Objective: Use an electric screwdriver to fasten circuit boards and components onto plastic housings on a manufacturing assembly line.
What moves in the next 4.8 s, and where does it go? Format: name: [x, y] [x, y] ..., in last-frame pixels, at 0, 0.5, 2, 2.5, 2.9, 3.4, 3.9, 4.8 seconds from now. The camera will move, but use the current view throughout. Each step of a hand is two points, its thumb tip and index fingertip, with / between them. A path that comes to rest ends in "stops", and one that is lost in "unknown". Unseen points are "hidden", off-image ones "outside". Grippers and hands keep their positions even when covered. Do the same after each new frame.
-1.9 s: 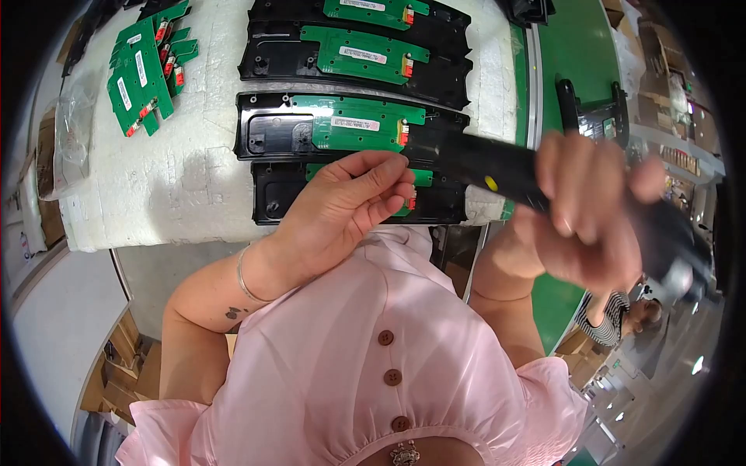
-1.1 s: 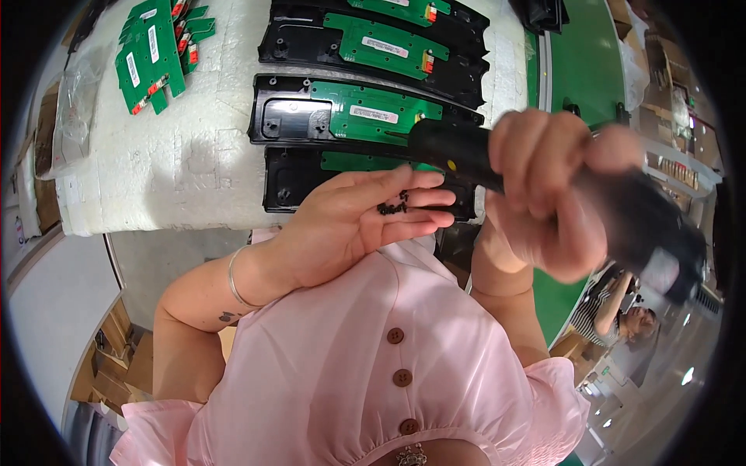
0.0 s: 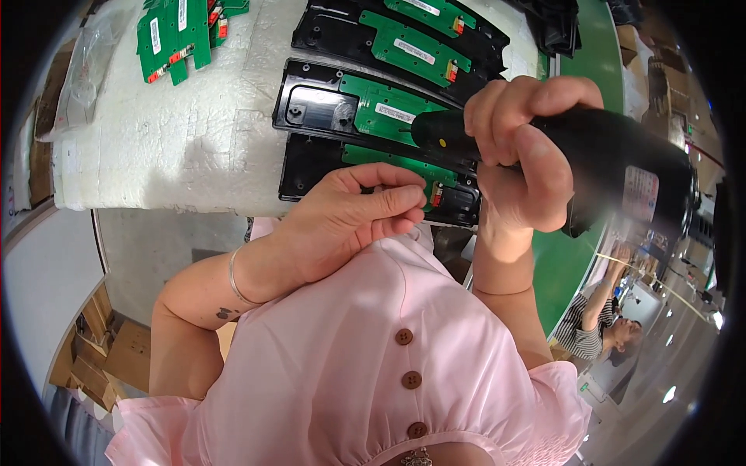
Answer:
black electric screwdriver: [559, 157] [589, 203] [527, 141] [576, 152] [584, 178] [578, 179] [578, 178] [559, 322]
left hand: [407, 180]/[420, 184] [400, 169]/[413, 169] [401, 188]/[409, 200] [407, 190]/[415, 189] [397, 179]/[406, 183] [391, 176]/[403, 178] [393, 173]/[404, 172] [434, 209]/[439, 222]
right hand: [527, 125]/[537, 76] [592, 221]/[644, 179] [460, 118]/[483, 71] [529, 163]/[605, 68] [577, 170]/[599, 129] [567, 174]/[593, 133] [549, 163]/[565, 130] [575, 378]/[609, 364]

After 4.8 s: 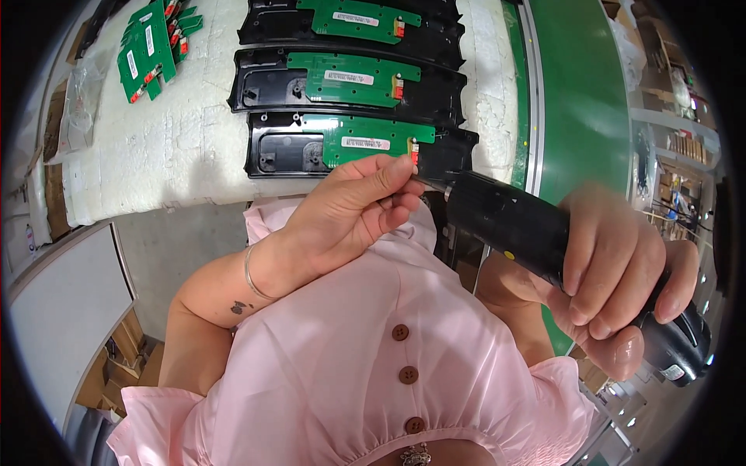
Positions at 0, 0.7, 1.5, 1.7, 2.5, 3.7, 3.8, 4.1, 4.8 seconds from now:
black electric screwdriver: [571, 259] [547, 152] [522, 101] [547, 200] [533, 109] [531, 229] [532, 232] [495, 194] [431, 89]
handful of small black screws: hidden [391, 222] [358, 192] [365, 197] [392, 218] hidden hidden hidden hidden
left hand: [393, 156]/[404, 171] [388, 196]/[417, 203] [387, 182]/[402, 178] [381, 167]/[399, 170] [398, 190]/[427, 196] [368, 157]/[387, 165] [365, 156]/[383, 167] [348, 143]/[379, 151] [354, 178]/[391, 185]
right hand: [611, 344]/[660, 311] [548, 145]/[556, 78] [500, 114]/[489, 61] [610, 293]/[678, 247] [536, 104]/[525, 37] [559, 348]/[645, 288] [556, 344]/[638, 284] [559, 274]/[653, 219] [422, 84]/[393, 21]

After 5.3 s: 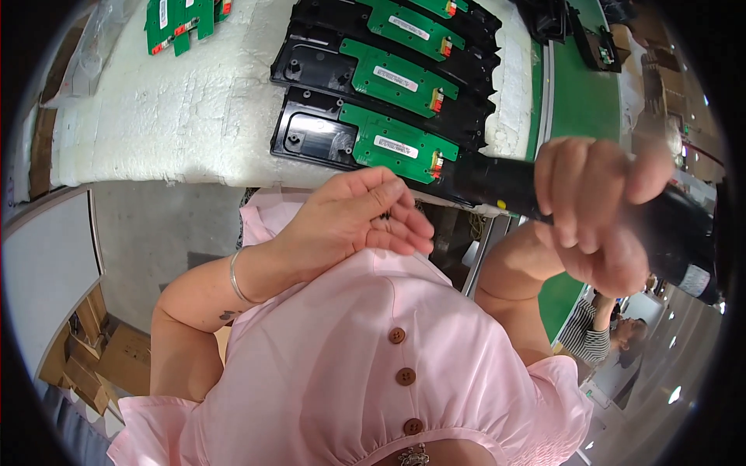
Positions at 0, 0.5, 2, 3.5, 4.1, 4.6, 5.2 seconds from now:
black electric screwdriver: [589, 207] [601, 166] [597, 117] [628, 227] [631, 196] [618, 152] [612, 123]
handful of small black screws: [384, 217] hidden [414, 190] hidden hidden [432, 171] [419, 114]
left hand: [397, 178]/[416, 203] [439, 147]/[449, 159] [417, 146]/[448, 160] [379, 124]/[395, 132] [424, 169]/[435, 168] [439, 136]/[456, 156] [457, 107]/[462, 119]
right hand: [600, 236]/[643, 182] [592, 158]/[611, 125] [618, 133]/[643, 78] [627, 233]/[640, 182] [611, 158]/[631, 148] [614, 140]/[624, 114] [582, 105]/[588, 83]

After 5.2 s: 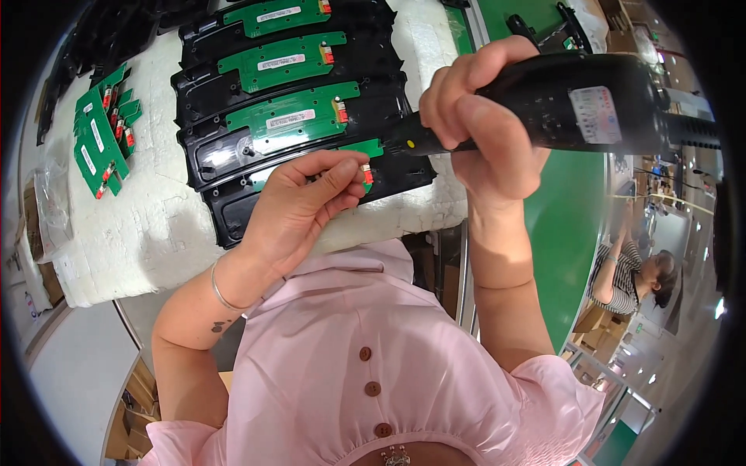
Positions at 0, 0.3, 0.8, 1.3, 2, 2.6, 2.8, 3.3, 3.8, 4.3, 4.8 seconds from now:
black electric screwdriver: [530, 108] [514, 98] [610, 271] [548, 233] [501, 212] [466, 203] [459, 208] [480, 308] [417, 236] [458, 237] [555, 287]
handful of small black screws: [312, 178] hidden hidden hidden [317, 250] [303, 233] [299, 232] [314, 243] [328, 254] hidden hidden
left hand: [348, 154]/[364, 158] [328, 172]/[335, 172] [327, 158]/[352, 143] [338, 209]/[366, 193] [349, 244]/[359, 247] [330, 219]/[343, 209] [325, 216]/[339, 206] [329, 219]/[347, 222] [326, 240]/[358, 228] [336, 256]/[349, 249] [287, 201]/[303, 195]
right hand: [475, 103]/[477, 65] [421, 121]/[440, 88] [576, 297]/[604, 256] [499, 247]/[555, 192] [496, 204]/[495, 119] [451, 206]/[456, 139] [441, 209]/[445, 151] [520, 420]/[597, 370] [444, 253]/[434, 177] [352, 263]/[355, 229] [506, 347]/[545, 307]

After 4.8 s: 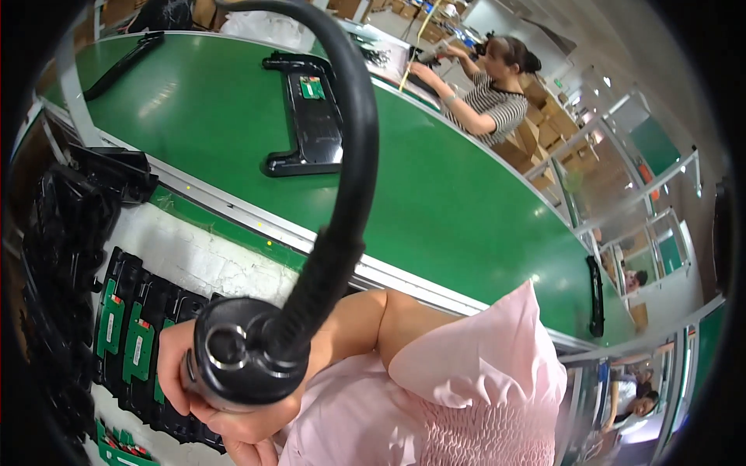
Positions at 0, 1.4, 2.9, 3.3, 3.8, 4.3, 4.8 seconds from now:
black electric screwdriver: [242, 355] [192, 360] [195, 427] [212, 443] [227, 456] [158, 434] [155, 436]
left hand: [228, 400]/[231, 389] [239, 407]/[243, 399] [254, 423]/[254, 410] [239, 426]/[240, 412] [237, 430]/[240, 406] [228, 387]/[228, 363] [217, 378]/[218, 363]
right hand: [214, 421]/[195, 402] [190, 410]/[175, 394] [196, 431]/[171, 419] [218, 454]/[184, 448] outside [163, 433]/[134, 434] [158, 440]/[139, 433]

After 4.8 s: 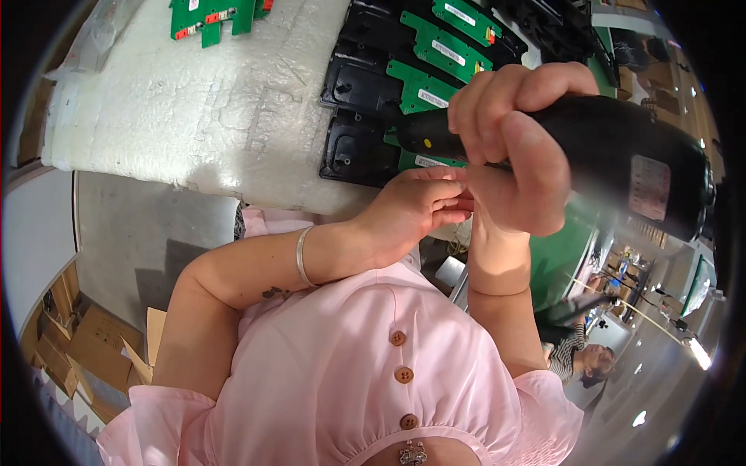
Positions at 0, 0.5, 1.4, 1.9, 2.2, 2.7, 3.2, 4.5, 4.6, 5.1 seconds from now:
black electric screwdriver: [559, 146] [622, 198] [525, 153] [549, 155] stops
black housing with green circuit board: [414, 158] [414, 158] [414, 158] [405, 173] [402, 127] [392, 146] [380, 167] [417, 106] [431, 120] [407, 169]
black housing with green circuit board: [417, 96] [417, 96] [417, 96] [417, 96] [417, 95] [391, 138] [387, 175] [420, 114] [438, 127] [411, 178]
black housing with green circuit board: [434, 50] [434, 50] [434, 50] [434, 50] [434, 50] [434, 50] [436, 59] [452, 38] [463, 73] [435, 141]
black housing with green circuit board: [449, 15] [449, 15] [449, 15] [449, 15] [449, 15] [449, 15] [449, 15] [450, 45] [463, 84] [434, 154]
left hand: [464, 177]/[478, 180] [382, 124]/[398, 158] outside [389, 188]/[422, 143] [417, 150]/[426, 120] [394, 181]/[419, 114] [372, 195]/[423, 126] [412, 126]/[468, 66] [428, 118]/[495, 30] [355, 120]/[435, 80]
right hand: [524, 123]/[532, 79] [640, 186]/[639, 164] [513, 157]/[542, 140] [493, 208]/[528, 171] [461, 176]/[494, 125] [407, 187]/[435, 124] [449, 98]/[483, 25] [452, 68]/[479, 12] [459, 109]/[482, 39] [447, 183]/[440, 113]

